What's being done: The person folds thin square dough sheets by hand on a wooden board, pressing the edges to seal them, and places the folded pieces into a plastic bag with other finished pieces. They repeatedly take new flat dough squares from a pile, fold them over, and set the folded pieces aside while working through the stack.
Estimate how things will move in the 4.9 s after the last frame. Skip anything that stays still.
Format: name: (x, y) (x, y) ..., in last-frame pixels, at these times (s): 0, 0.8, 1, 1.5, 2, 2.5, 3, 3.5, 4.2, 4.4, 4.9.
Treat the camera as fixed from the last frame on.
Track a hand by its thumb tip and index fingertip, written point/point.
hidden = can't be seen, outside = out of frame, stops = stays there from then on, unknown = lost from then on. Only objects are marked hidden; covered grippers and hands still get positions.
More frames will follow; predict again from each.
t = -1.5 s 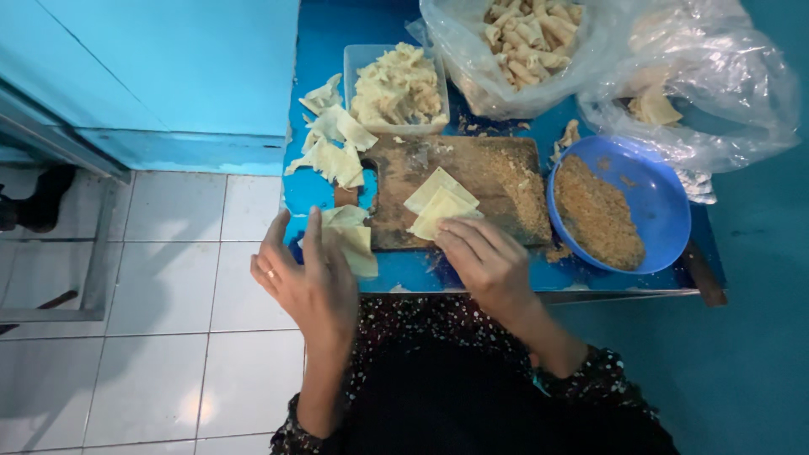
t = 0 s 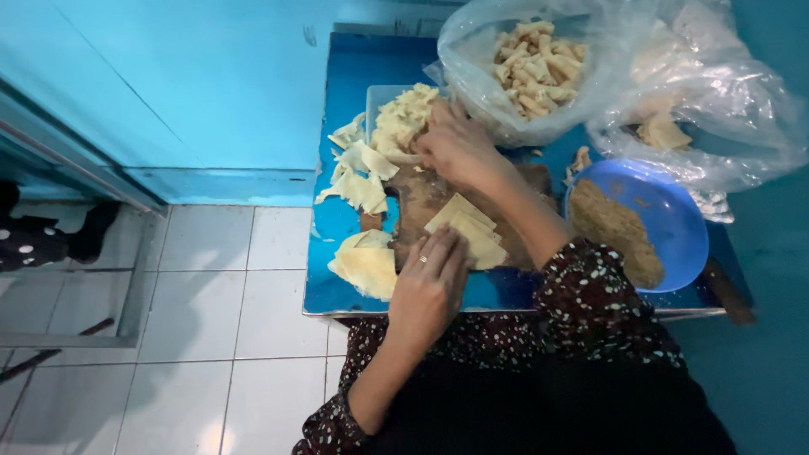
left hand: (467, 263)/(461, 241) (469, 263)/(462, 240) (470, 261)/(462, 240) (455, 259)/(456, 234) (440, 263)/(427, 253) (445, 261)/(436, 260) (444, 261)/(439, 259) (459, 260)/(459, 249) (443, 276)/(448, 257) (444, 271)/(452, 255) (459, 247)/(448, 239)
right hand: (423, 163)/(426, 156) (514, 217)/(452, 210) (498, 214)/(449, 189) (602, 206)/(587, 158) (585, 244)/(577, 206) (581, 221)/(601, 199) (496, 256)/(490, 237) (501, 261)/(501, 246) (483, 263)/(482, 248) (478, 284)/(480, 256) (477, 251)/(488, 241)

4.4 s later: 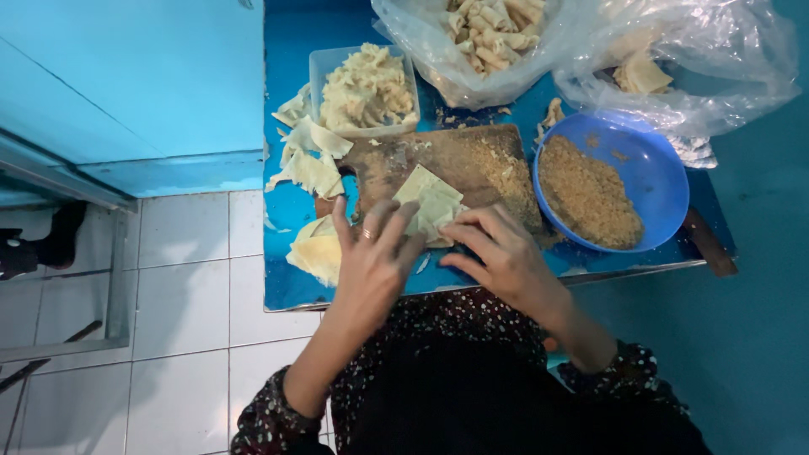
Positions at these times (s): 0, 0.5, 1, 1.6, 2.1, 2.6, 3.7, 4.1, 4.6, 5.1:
thin square dough sheet: (431, 219) (433, 223) (432, 217) (433, 207) (435, 198) (453, 181) (530, 43) stops
left hand: (411, 252)/(418, 234) (426, 224)/(414, 217) (422, 218)/(413, 214) (426, 226)/(418, 217) (407, 229)/(404, 222) (409, 240)/(413, 220) (409, 225)/(396, 224) (407, 229)/(396, 224) (423, 224)/(413, 219) (423, 220)/(417, 215)
right hand: (447, 262)/(447, 233) (446, 226)/(457, 214) (447, 219)/(454, 212) (448, 223)/(446, 206) (431, 194)/(436, 180) (441, 184)/(450, 171) (564, 217)/(567, 197) (450, 215)/(455, 197) (463, 217)/(468, 205) (452, 216)/(454, 202)

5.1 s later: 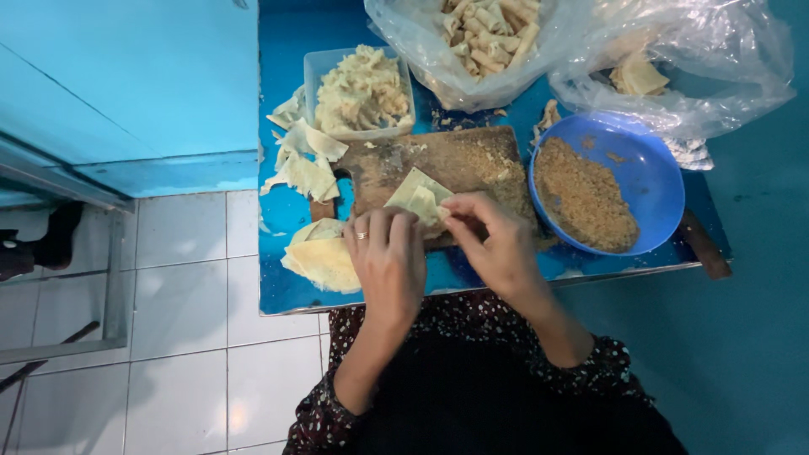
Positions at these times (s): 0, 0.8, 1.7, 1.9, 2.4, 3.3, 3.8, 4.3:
left hand: (419, 223)/(412, 218) (421, 229)/(408, 223) (410, 207)/(402, 199) (410, 204)/(405, 193) (400, 222)/(397, 213) (410, 229)/(410, 215) (415, 215)/(416, 206) (414, 201)/(410, 194)
right hand: (447, 219)/(450, 205) (440, 228)/(442, 217) (434, 205)/(441, 196) (435, 205)/(432, 189) (439, 209)/(428, 196) (440, 204)/(431, 196) (444, 203)/(442, 198) (434, 197)/(436, 186)

